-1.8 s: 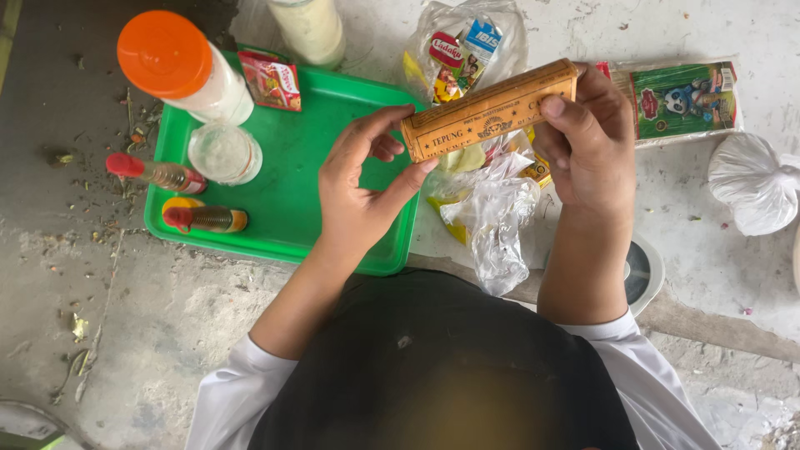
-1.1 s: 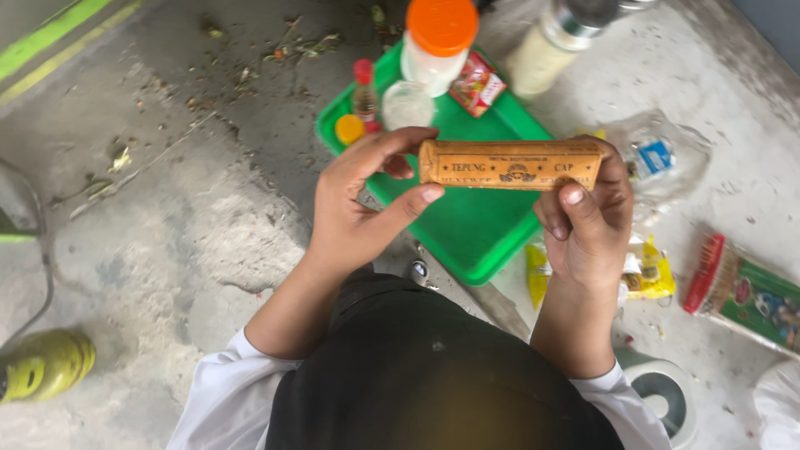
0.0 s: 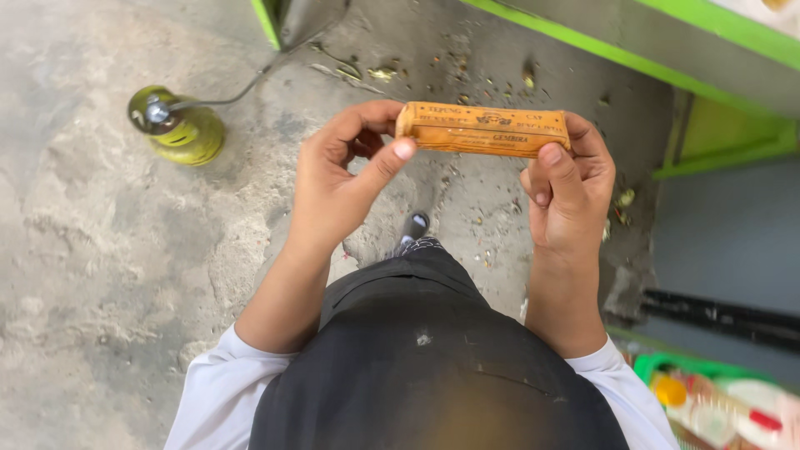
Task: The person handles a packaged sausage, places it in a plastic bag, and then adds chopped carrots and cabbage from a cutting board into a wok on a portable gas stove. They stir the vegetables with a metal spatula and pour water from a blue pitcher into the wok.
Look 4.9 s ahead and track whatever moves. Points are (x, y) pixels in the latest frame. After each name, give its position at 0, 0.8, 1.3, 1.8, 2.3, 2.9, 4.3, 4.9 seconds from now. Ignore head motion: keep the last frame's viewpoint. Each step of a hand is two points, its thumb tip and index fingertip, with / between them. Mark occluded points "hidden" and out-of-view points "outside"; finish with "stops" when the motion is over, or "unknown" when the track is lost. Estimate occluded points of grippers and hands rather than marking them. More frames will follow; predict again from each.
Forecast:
orange paper-wrapped flour packet: (482, 130) outside outside outside outside outside outside outside
left hand: (414, 147)/(405, 110) outside outside outside outside outside outside outside
right hand: (553, 148)/(553, 118) outside outside outside outside outside outside outside

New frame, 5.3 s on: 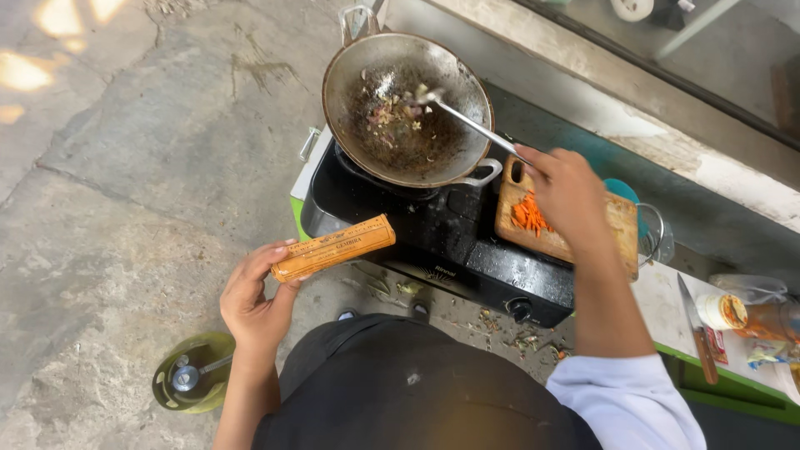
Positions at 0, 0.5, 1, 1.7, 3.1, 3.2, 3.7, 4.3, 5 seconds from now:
orange paper-wrapped flour packet: (334, 249) (347, 252) (354, 256) (375, 243) (351, 251) (353, 250) (372, 245) (367, 245) (353, 262)
long metal spatula: (479, 127) (473, 151) (461, 119) (506, 152) (510, 184) (500, 197) (459, 137) (467, 126) (474, 144)
left hand: (304, 273)/(284, 250) (313, 272)/(297, 251) (326, 275)/(311, 249) (344, 261)/(333, 236) (320, 273)/(307, 250) (323, 271)/(310, 249) (340, 265)/(331, 244) (332, 267)/(323, 243) (318, 285)/(307, 265)
right hand: (527, 167)/(519, 150) (532, 189)/(522, 166) (501, 159)/(497, 139) (568, 186)/(561, 165) (564, 228)/(559, 204) (550, 237)/(543, 213) (502, 178)/(495, 161) (509, 170)/(507, 152) (517, 185)/(514, 165)

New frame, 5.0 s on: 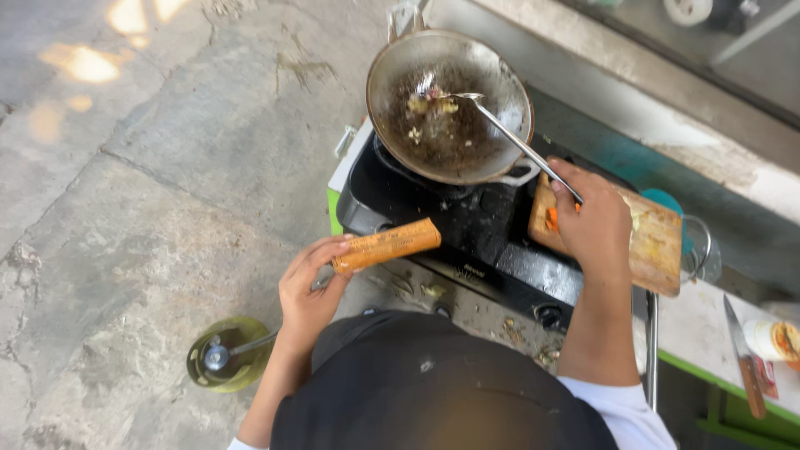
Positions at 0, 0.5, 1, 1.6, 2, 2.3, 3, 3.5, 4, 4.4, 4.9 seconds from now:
orange paper-wrapped flour packet: (386, 246) (375, 245) (395, 240) (379, 246) (374, 248) (378, 247) (440, 234) (521, 228) outside outside outside
long metal spatula: (512, 138) (545, 163) (560, 193) (493, 147) (511, 165) (477, 167) (634, 255) (618, 281) stops
left hand: (351, 266)/(343, 245) (346, 264)/(334, 243) (362, 258)/(352, 235) (349, 267)/(333, 243) (340, 270)/(329, 248) (346, 263)/(337, 240) (403, 246)/(402, 218) (474, 235)/(481, 202) (556, 419)/outside outside outside
right hand: (554, 180)/(552, 160) (604, 209)/(597, 184) (607, 223)/(597, 199) (535, 191)/(531, 169) (559, 208)/(556, 189) (542, 227)/(543, 202) (641, 323)/(624, 312) (674, 344)/(693, 334) (671, 386)/(681, 378) outside outside

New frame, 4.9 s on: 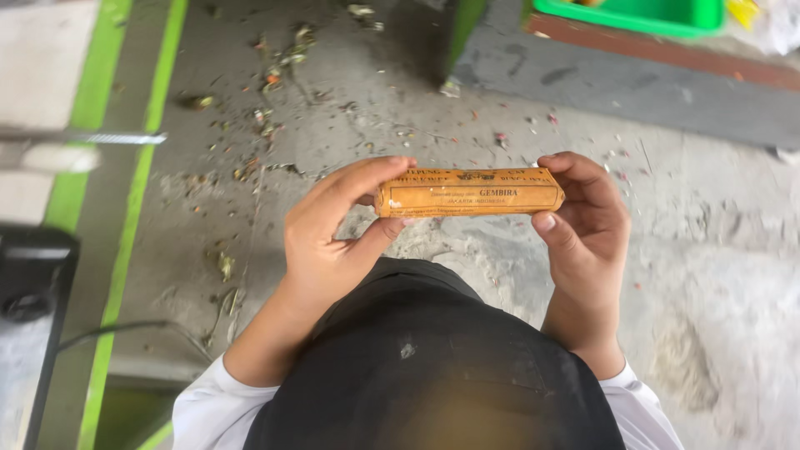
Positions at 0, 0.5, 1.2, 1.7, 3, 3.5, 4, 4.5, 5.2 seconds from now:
orange paper-wrapped flour packet: (469, 193) (650, 167) outside outside outside outside outside outside outside
left hand: (408, 209)/(399, 160) (585, 158)/(611, 105) outside outside outside outside outside outside outside
right hand: (538, 211)/(551, 165) (697, 208)/(704, 184) outside/(767, 31) outside outside outside outside outside outside

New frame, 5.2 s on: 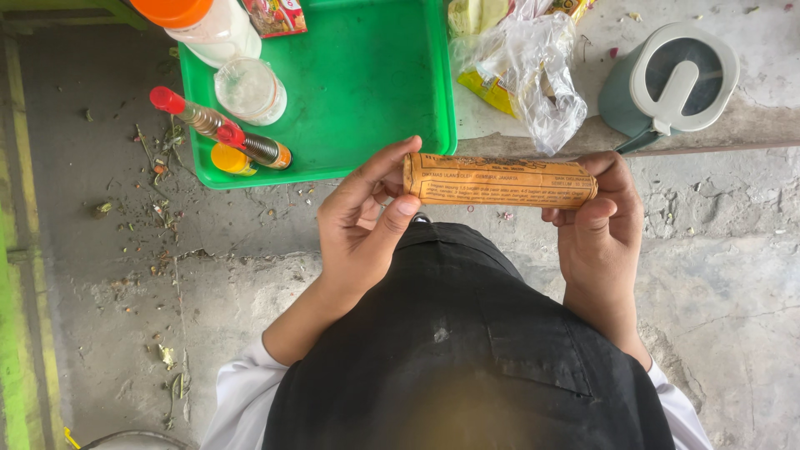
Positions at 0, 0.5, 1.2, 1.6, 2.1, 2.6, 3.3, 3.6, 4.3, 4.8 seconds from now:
left hand: (417, 201)/(409, 142) (419, 205)/(409, 154) (419, 207)/(411, 149) (419, 208)/(413, 152) (422, 208)/(417, 154) (417, 197)/(412, 145) (435, 209)/(417, 149) (434, 213)/(417, 156) (437, 217)/(419, 161) (411, 211)/(407, 167)
right hand: (609, 216)/(572, 180) (612, 213)/(573, 179) (609, 213)/(572, 182) (611, 218)/(574, 184) (609, 212)/(578, 170) (545, 206)/(581, 146) (549, 205)/(575, 157) (550, 208)/(576, 163) (548, 211)/(575, 161) (555, 209)/(563, 195)

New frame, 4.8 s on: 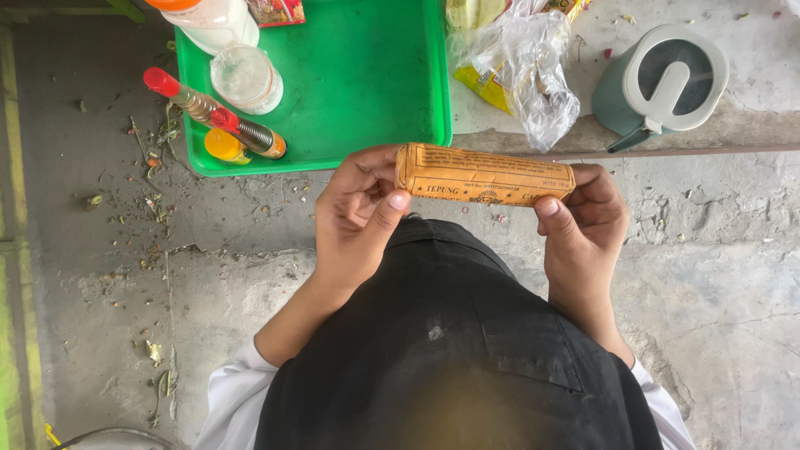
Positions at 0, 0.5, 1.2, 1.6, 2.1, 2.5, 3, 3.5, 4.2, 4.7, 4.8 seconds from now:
orange paper-wrapped flour packet: (485, 176) (491, 171) (534, 155) (614, 113) (664, 164) (765, 139) (753, 101) (749, 105) (746, 106) (754, 101) (765, 107)
crumpled clear plastic bag: (535, 81) (535, 81) (535, 81) (535, 81) (560, 66) (599, 38) outside stops
left hand: (403, 195)/(400, 151) (420, 187)/(418, 163) (409, 152)/(411, 147) (411, 82)/(412, 63) (568, 25)/(557, 5) unknown
right hand: (545, 198)/(553, 185) (555, 183)/(550, 166) (564, 162)/(587, 153) (646, 129)/(675, 127) (713, 181)/(727, 187) outside outside outside outside outside outside

